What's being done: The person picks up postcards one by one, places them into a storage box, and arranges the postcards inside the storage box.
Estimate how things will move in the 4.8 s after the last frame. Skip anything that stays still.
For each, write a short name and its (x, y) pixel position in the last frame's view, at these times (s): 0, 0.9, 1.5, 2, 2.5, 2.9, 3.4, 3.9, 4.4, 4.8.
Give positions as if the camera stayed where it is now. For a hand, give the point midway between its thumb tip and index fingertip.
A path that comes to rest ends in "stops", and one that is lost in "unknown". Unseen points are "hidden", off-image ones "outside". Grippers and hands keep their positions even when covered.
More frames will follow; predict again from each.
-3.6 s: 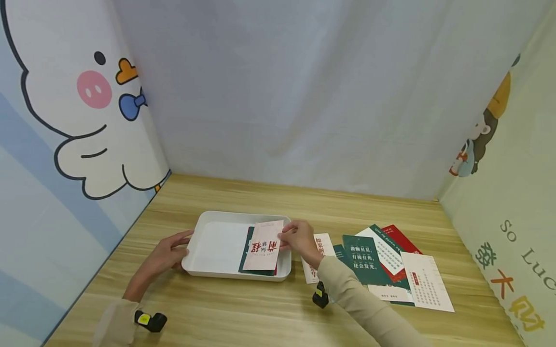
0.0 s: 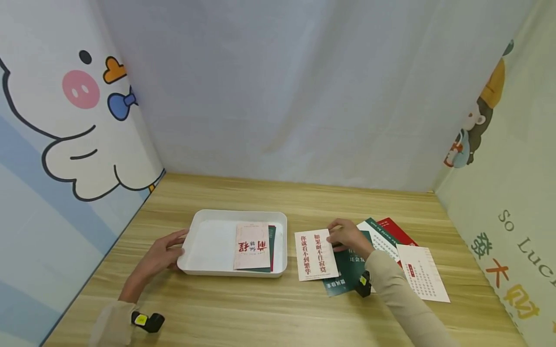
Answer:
cream postcard with two red text columns: (316, 254) (319, 247) (295, 234) (269, 233) (259, 240) (260, 241) (260, 244) stops
right hand: (320, 231) (332, 226) (313, 213) (286, 211) (274, 216) (275, 218) (277, 218) (297, 213) (337, 222) (353, 227)

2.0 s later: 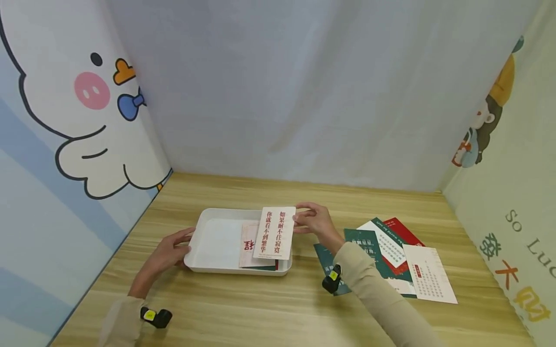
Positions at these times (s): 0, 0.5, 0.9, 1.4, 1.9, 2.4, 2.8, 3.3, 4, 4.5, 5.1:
cream postcard with two red text columns: (275, 232) (263, 238) stops
right hand: (291, 210) (279, 215) (281, 217) (282, 217) (302, 212) (342, 222) (358, 227) (359, 230) (360, 231) (362, 230) (371, 229)

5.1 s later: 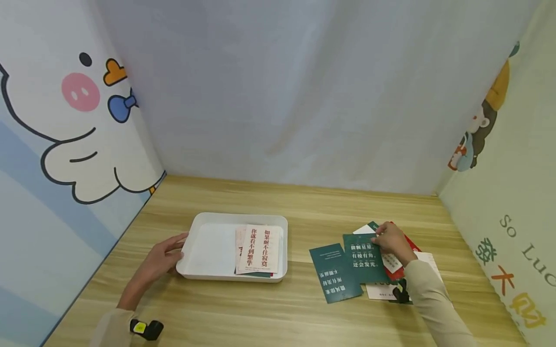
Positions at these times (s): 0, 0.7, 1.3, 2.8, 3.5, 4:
dark green postcard with three text lines: (366, 258) (371, 257) (357, 242) (264, 240) (262, 246) (261, 251)
right hand: (367, 233) (377, 230) (365, 220) (279, 215) (278, 221) (290, 224)

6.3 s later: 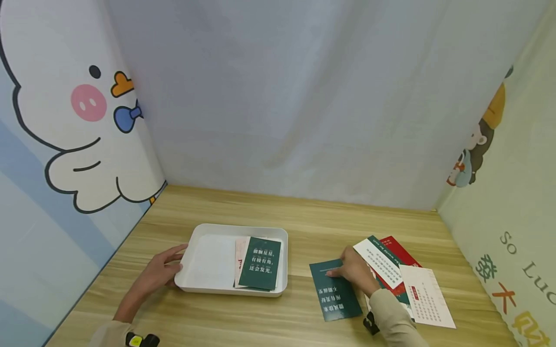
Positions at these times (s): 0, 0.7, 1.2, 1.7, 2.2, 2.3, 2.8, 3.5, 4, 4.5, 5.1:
teal postcard with white text: (335, 289) (338, 290) (338, 291) (335, 279) (319, 264) (310, 259) (281, 254) (262, 260) (262, 260) (260, 264) (260, 264)
right hand: (329, 262) (335, 258) (335, 258) (339, 249) (329, 239) (323, 236) (298, 230) (278, 233) (278, 233) (284, 233) (310, 233)

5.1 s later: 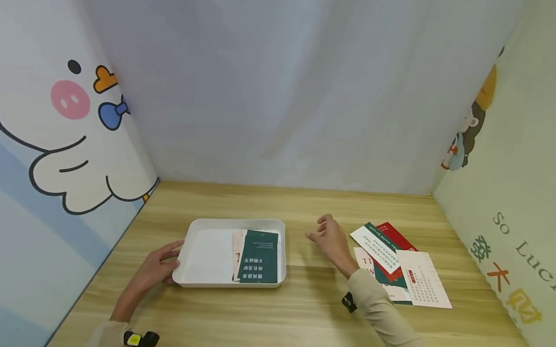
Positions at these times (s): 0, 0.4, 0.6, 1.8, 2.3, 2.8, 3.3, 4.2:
white postcard with green stripe: (378, 247) (378, 247) (378, 247) (377, 252) (375, 252) (370, 253) (363, 252) (355, 238)
cream postcard with small text and red label: (423, 279) (423, 279) (423, 279) (423, 279) (418, 275) (411, 280) (412, 290) (406, 293)
right hand: (307, 224) (338, 218) (347, 219) (368, 238) (370, 238) (370, 238) (365, 237) (359, 226)

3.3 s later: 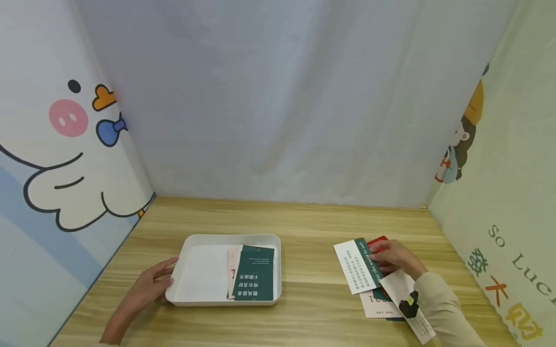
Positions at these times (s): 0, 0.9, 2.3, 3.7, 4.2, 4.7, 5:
white postcard with green stripe: (359, 265) (351, 250) (289, 249) (255, 273) stops
right hand: (362, 249) (356, 239) (300, 239) (273, 252) (288, 248) (308, 249) (319, 257)

